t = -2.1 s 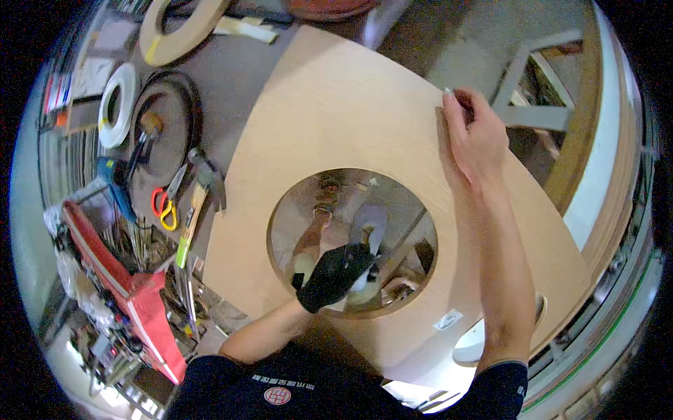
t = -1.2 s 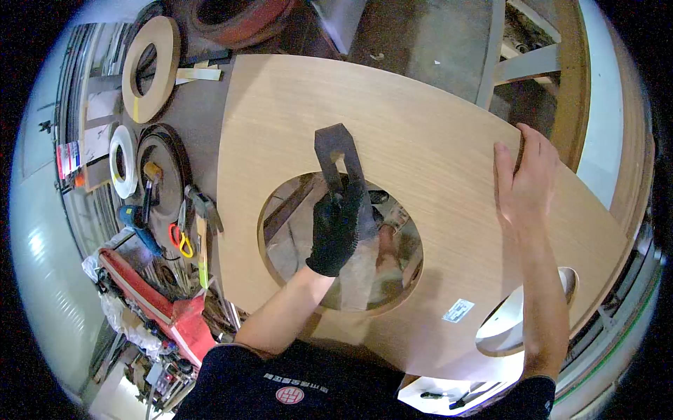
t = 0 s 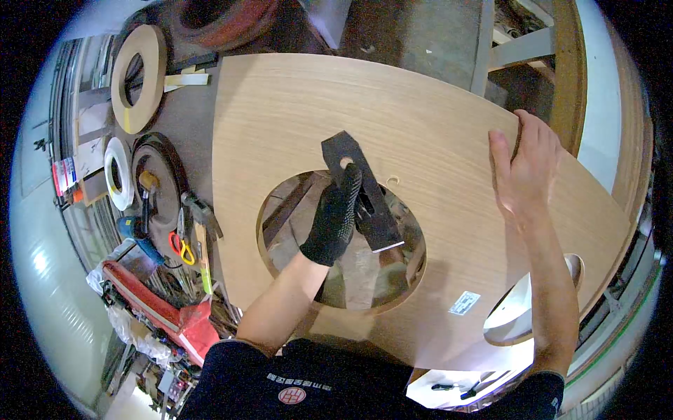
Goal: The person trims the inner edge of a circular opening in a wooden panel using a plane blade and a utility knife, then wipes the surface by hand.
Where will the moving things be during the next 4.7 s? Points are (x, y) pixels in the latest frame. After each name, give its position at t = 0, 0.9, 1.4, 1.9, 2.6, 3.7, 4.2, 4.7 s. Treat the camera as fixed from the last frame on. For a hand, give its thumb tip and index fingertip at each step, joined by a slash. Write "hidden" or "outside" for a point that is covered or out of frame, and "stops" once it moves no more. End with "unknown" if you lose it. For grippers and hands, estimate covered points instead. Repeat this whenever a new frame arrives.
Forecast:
dark slotted plane blade: (364, 191) (404, 204) (423, 227) (420, 274) (395, 289) (312, 309) (275, 286) (277, 299)
long curled edge-banding shaving: (392, 181) (438, 198) (434, 273) (426, 328) (408, 330) hidden hidden (228, 299)
left hand: (358, 172)/(369, 182) (418, 199)/(414, 212) (432, 242)/(432, 227) (424, 291)/(416, 279) (399, 304)/(397, 289) (344, 297)/(336, 306) (277, 294)/(291, 281) (282, 311)/(322, 303)
right hand: (495, 133)/(521, 112) (508, 149)/(537, 121) (492, 259)/(532, 231) (469, 322)/(502, 310) (452, 334)/(484, 330) (428, 344)/(456, 346) (429, 345)/(456, 348) (381, 341)/(417, 349)

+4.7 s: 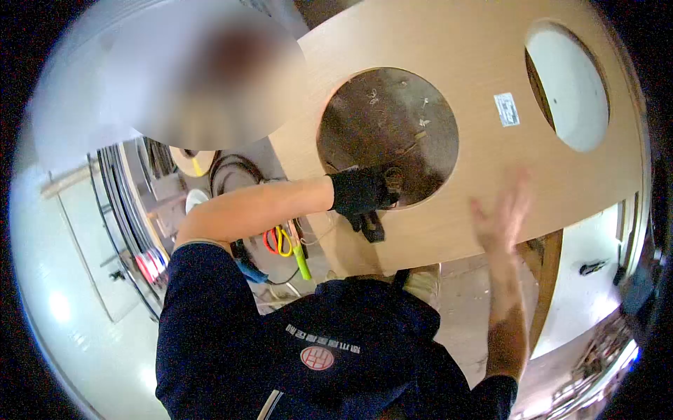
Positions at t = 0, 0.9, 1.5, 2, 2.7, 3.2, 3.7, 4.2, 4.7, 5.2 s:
dark slotted plane blade: (367, 213) (363, 202) (353, 209) (348, 200) (339, 191) (340, 189) (357, 94) (361, 83) (353, 73) (348, 74)
long curled edge-banding shaving: (321, 229) (320, 203) stops
left hand: (378, 225)/(408, 196) (341, 238)/(317, 241) (331, 236)/(313, 236) (359, 226)/(348, 212) (345, 213)/(340, 206) (353, 216)/(344, 205) (287, 157)/(278, 144) (313, 29)/(306, 39) stops
right hand: (479, 196)/(509, 169) (358, 206)/(369, 204) (347, 212)/(361, 207) (340, 194)/(352, 195) (336, 188)/(350, 196) (333, 185)/(346, 195) (356, 85)/(359, 93) (353, 76)/(358, 80) (348, 66)/(352, 72) (340, 69)/(343, 82)

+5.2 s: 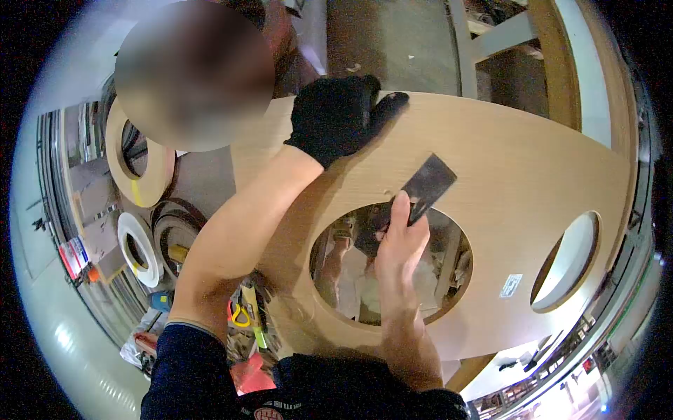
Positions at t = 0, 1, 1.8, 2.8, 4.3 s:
dark slotted plane blade: (408, 202) (369, 199) (344, 209) (323, 223) (322, 282)
left hand: (401, 100)/(364, 104) (389, 92)/(369, 98) (315, 110)/(303, 99) (316, 111)/(307, 108) (302, 115)/(300, 118)
right hand: (404, 193)/(392, 202) (360, 197)/(372, 194) (330, 206)/(344, 204) (305, 227)/(328, 210) (318, 284)/(325, 280)

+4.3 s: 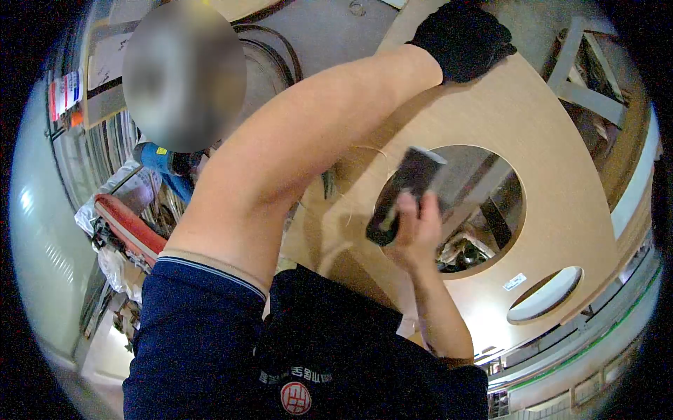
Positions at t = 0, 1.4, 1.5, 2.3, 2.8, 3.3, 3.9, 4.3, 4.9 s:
dark slotted plane blade: (406, 194) (400, 166) (397, 166) (389, 177) (498, 241) (452, 349) (420, 406) (406, 400) (460, 348)
long curled edge-banding shaving: (349, 202) (349, 202) (349, 202) (349, 202) (349, 202) (362, 236) (415, 322) (369, 369) hidden
left hand: (509, 49)/(496, 46) (510, 51)/(497, 46) (511, 52)/(497, 47) (508, 53)/(501, 48) (504, 44)/(499, 28) (381, 224)/(382, 221) (413, 374)/(410, 367) (390, 376)/(391, 369) (322, 284)/(329, 273)
right hand: (405, 195)/(406, 194) (391, 163)/(408, 172) (388, 163)/(405, 172) (379, 175)/(394, 180) (506, 238)/(501, 226) (462, 346)/(458, 337) (425, 409)/(427, 401) (411, 401)/(413, 391) (465, 346)/(459, 341)

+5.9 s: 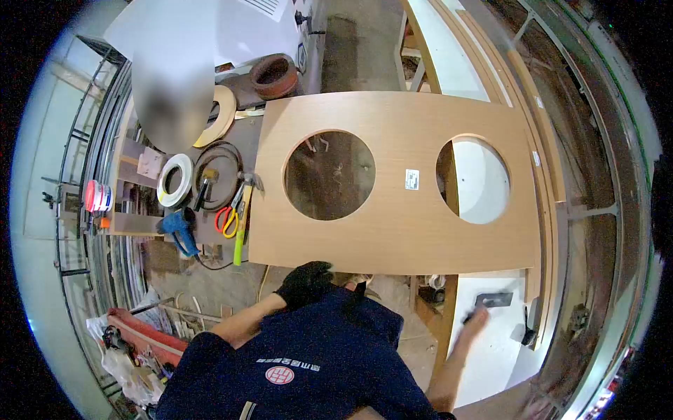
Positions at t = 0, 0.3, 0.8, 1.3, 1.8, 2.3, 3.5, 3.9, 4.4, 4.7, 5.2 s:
utility knife: (469, 317) (362, 232) (290, 190) (348, 208) (296, 203) (293, 196) (308, 198) (332, 205) (352, 187) (351, 192) (359, 184)
left hand: (328, 283)/(329, 266) (364, 242)/(373, 236) (291, 190)/(299, 195) (352, 210)/(359, 201) (296, 213)/(309, 209) (290, 204)/(296, 203) (303, 207)/(314, 213) (328, 213)/(342, 215) (356, 199)/(369, 193) (354, 199)/(365, 192) (363, 186)/(367, 177)
right hand: (480, 310)/(477, 306) (356, 258)/(350, 261) (398, 219)/(405, 217) (406, 182)/(414, 168) (405, 191)/(415, 177) (378, 231)/(395, 224) (378, 232)/(397, 225) (377, 229)/(396, 224) (378, 231)/(397, 224) (378, 230)/(396, 223) (397, 221)/(414, 207)

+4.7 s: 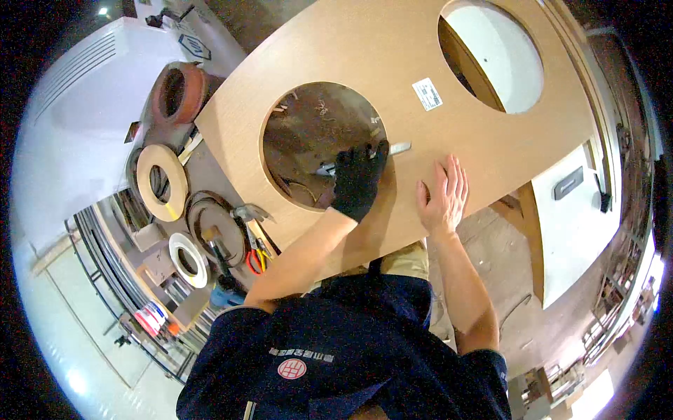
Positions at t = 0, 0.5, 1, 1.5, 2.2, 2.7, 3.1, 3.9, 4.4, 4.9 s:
utility knife: (364, 159) (366, 141) (354, 116) (322, 109) (293, 122) (282, 135) (278, 145) (277, 163) (294, 155) (285, 166)
left hand: (372, 163)/(380, 146) (371, 139)/(368, 124) (356, 106)/(353, 108) (327, 102)/(316, 93) (296, 115)/(290, 113) (285, 131)/(273, 128) (282, 141)/(270, 139) (280, 159)/(274, 159) (307, 156)/(292, 152) (307, 233)/(289, 230)
right hand: (423, 183)/(440, 163) (440, 162)/(451, 133) (422, 90)/(424, 62) (420, 94)/(422, 65) (418, 92)/(419, 62) (417, 92)/(416, 62) (414, 91)/(415, 62) (411, 93)/(411, 65) (279, 151)/(286, 152) (268, 161)/(280, 161)

